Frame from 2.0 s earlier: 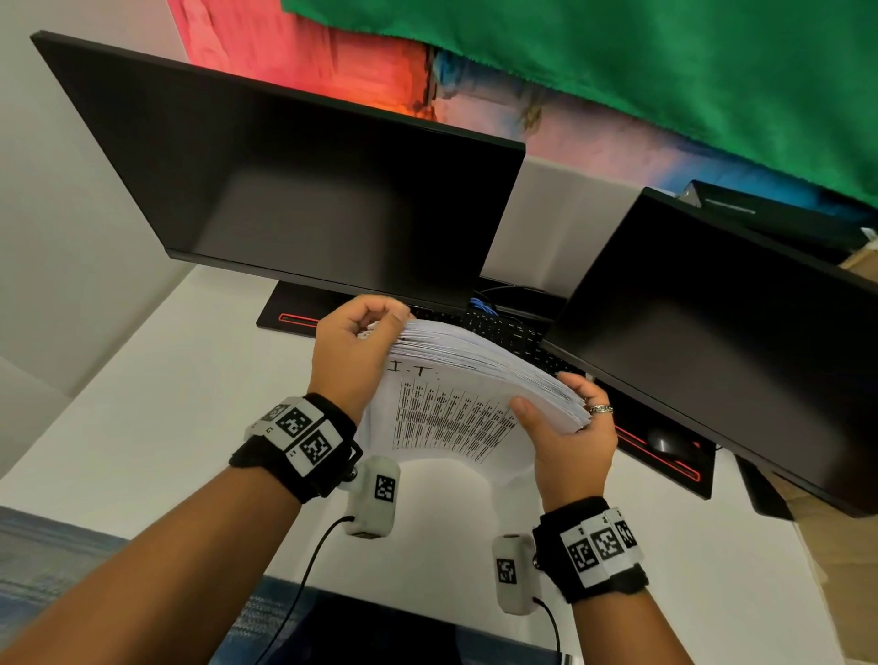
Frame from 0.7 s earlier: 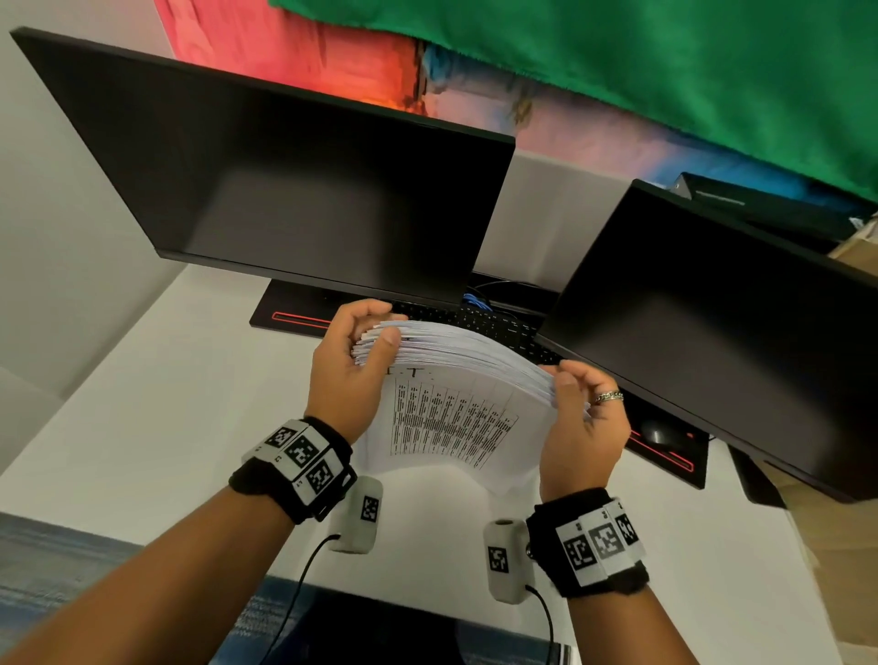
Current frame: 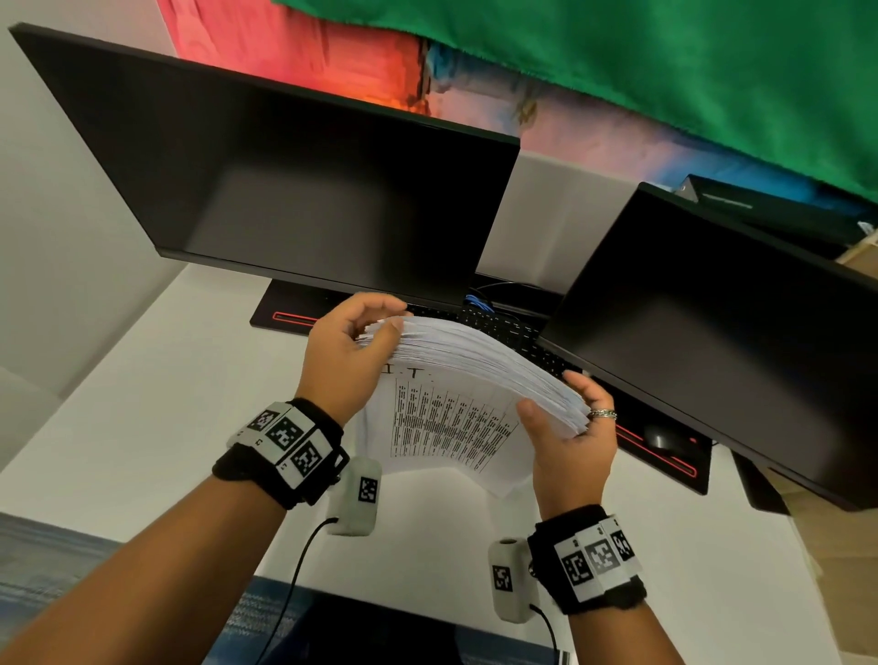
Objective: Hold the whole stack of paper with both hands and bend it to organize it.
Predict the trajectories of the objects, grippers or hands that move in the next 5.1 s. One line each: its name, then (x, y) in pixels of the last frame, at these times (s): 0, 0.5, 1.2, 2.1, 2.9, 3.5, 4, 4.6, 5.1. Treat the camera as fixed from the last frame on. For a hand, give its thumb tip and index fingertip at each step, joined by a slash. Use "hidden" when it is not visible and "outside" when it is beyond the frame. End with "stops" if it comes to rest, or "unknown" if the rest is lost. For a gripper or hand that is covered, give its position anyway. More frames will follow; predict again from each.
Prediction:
stack of printed white paper: (458, 398) (460, 403) (456, 415) (453, 416) (455, 413) (455, 411) (455, 412) (459, 418) (465, 367)
left hand: (398, 322)/(401, 308) (402, 326)/(415, 314) (413, 391)/(408, 353) (389, 339)/(394, 328) (396, 328)/(403, 327) (401, 332)/(398, 325) (401, 328)/(401, 326) (422, 379)/(411, 339) (428, 343)/(422, 331)
right hand: (520, 404)/(566, 376) (534, 392)/(547, 395) (529, 400)/(545, 394) (573, 392)/(561, 382) (585, 403)/(584, 389) (560, 397)/(563, 392) (590, 407)/(578, 405) (527, 408)/(564, 384) (486, 337)/(547, 270)

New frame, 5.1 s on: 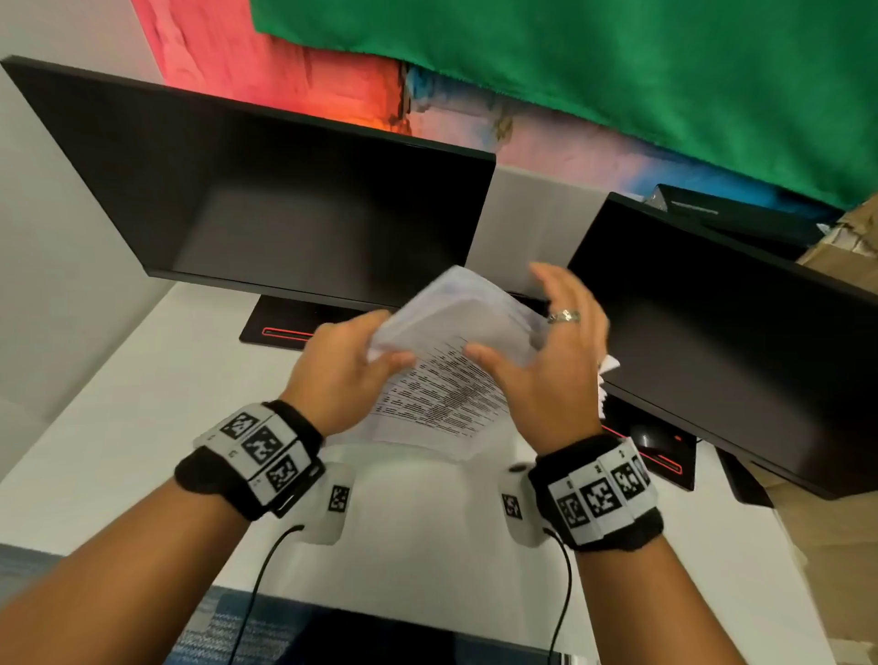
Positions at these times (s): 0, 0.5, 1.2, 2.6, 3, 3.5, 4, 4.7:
stack of printed white paper: (450, 373) (461, 291) (465, 405) (461, 421) (463, 418) (465, 425) (470, 423) (435, 385)
left hand: (414, 351)/(408, 340) (376, 348)/(379, 319) (391, 395)/(397, 371) (427, 400)/(397, 334) (410, 353)/(397, 328) (412, 402)/(408, 363) (433, 410)/(415, 358) (391, 367)/(384, 330)
right hand: (468, 343)/(523, 278) (527, 350)/(535, 332) (518, 431)/(534, 398) (565, 402)/(574, 402) (562, 396)/(590, 388) (521, 430)/(550, 415) (514, 421)/(558, 391) (482, 377)/(490, 367)

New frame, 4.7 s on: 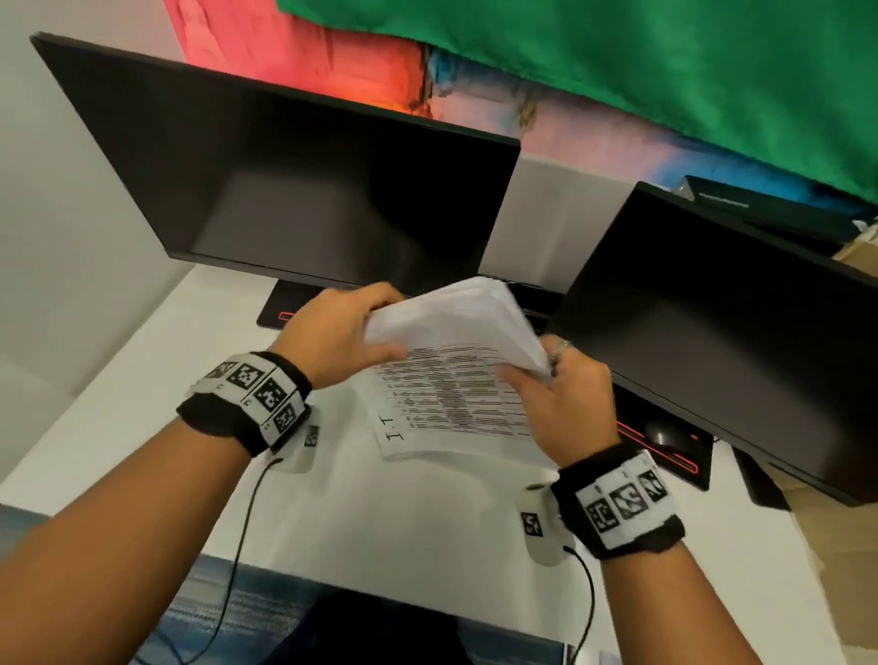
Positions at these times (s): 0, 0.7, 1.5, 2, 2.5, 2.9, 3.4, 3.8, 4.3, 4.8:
stack of printed white paper: (453, 373) (460, 390) (462, 415) (462, 413) (463, 415) (461, 416) (460, 419) (459, 421) (455, 419) (457, 414)
left hand: (409, 353)/(402, 316) (402, 390)/(392, 364) (384, 365)/(371, 337) (383, 357)/(375, 334) (386, 357)/(378, 332) (383, 352)/(377, 331) stops
right hand: (501, 366)/(509, 356) (518, 419)/(543, 400) (550, 419)/(580, 390) (557, 415)/(586, 389) (561, 419)/(590, 392) (563, 420)/(589, 394) (569, 419)/(586, 395) (566, 433)/(589, 402) (551, 425)/(582, 413) (545, 424)/(541, 423)

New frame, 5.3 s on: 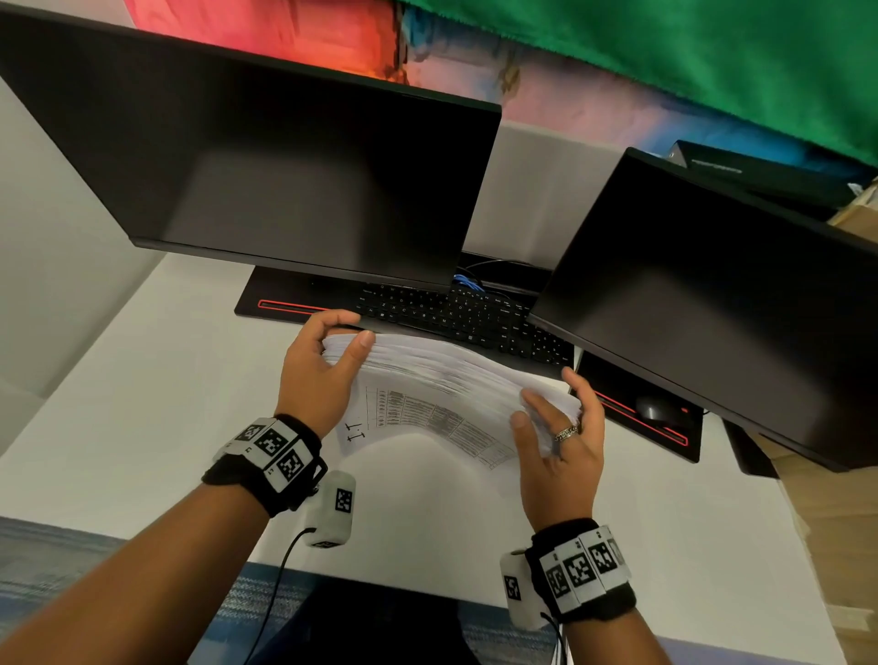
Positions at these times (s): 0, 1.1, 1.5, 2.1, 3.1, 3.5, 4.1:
stack of printed white paper: (444, 399) (443, 400) (440, 401) (441, 401) (425, 384) (447, 330) (448, 383)
left hand: (367, 334)/(356, 318) (367, 336)/(360, 320) (365, 334)/(373, 328) (402, 387)/(413, 333) (397, 327)/(404, 294) (403, 311)/(382, 308) (383, 333)/(387, 322)
right hand: (521, 413)/(522, 399) (520, 414)/(529, 389) (531, 401)/(530, 380) (486, 416)/(515, 368) (462, 375)/(471, 373) (504, 361)/(515, 338) (515, 379)/(525, 363)

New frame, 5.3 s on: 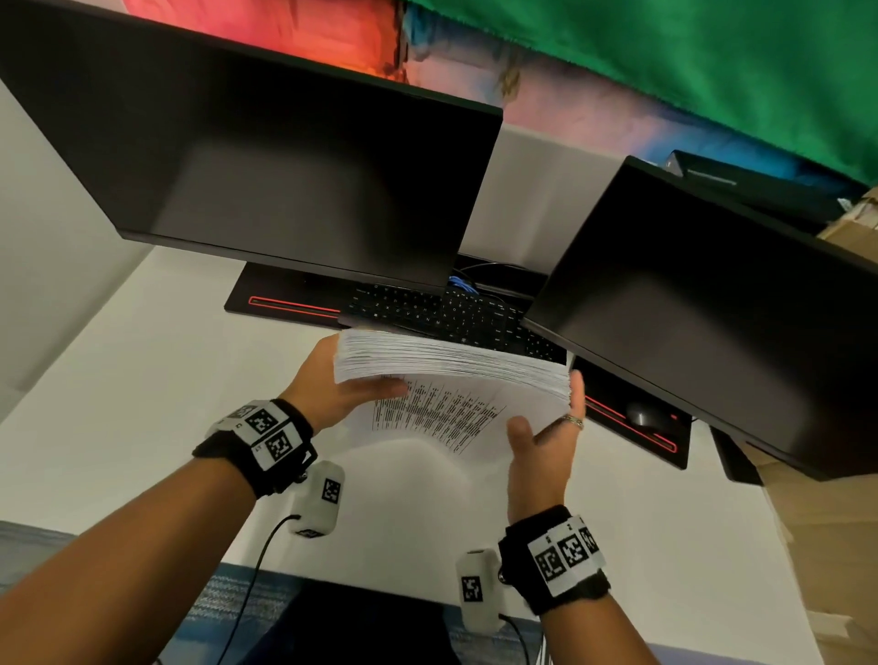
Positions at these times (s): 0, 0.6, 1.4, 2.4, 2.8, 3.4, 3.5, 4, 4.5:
stack of printed white paper: (446, 395) (438, 384) (442, 386) (453, 390) (450, 404) (447, 377) (443, 369) (462, 353) (444, 403)
left hand: (405, 389)/(403, 352) (398, 388)/(401, 347) (379, 347)/(375, 308) (420, 356)/(393, 304) (416, 409)/(409, 371) (423, 373)/(420, 304) (433, 354)/(422, 325) (376, 336)/(367, 316) (364, 339)/(361, 330)
right hand: (489, 410)/(549, 375) (445, 437)/(492, 403) (466, 419)/(504, 391) (480, 409)/(504, 397) (473, 431)/(497, 409) (482, 372)/(488, 367) (463, 358)/(473, 359) (519, 384)/(543, 362) (531, 403)/(537, 394)

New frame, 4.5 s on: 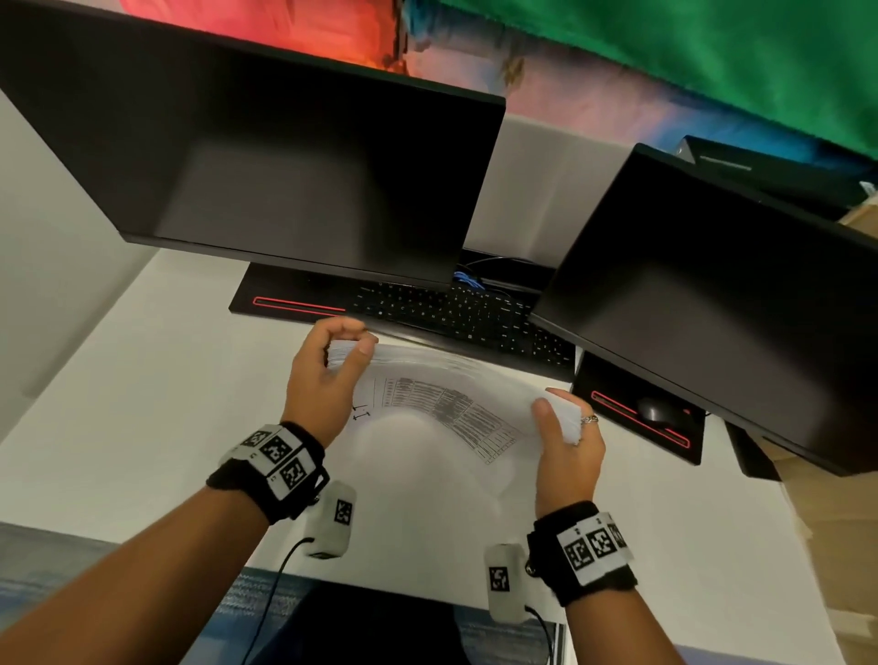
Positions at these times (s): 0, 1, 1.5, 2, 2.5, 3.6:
stack of printed white paper: (450, 403) (459, 394) (430, 462) (466, 354) (443, 401) (277, 383)
left hand: (368, 339)/(364, 330) (390, 368)/(380, 347) (367, 410)/(344, 397) (356, 351)/(354, 319) (351, 367)/(347, 360) (179, 380)/(182, 354)
right hand: (539, 401)/(545, 392) (516, 423)/(539, 406) (502, 455)/(505, 447) (562, 383)/(573, 367) (520, 415)/(529, 410) (345, 383)/(352, 395)

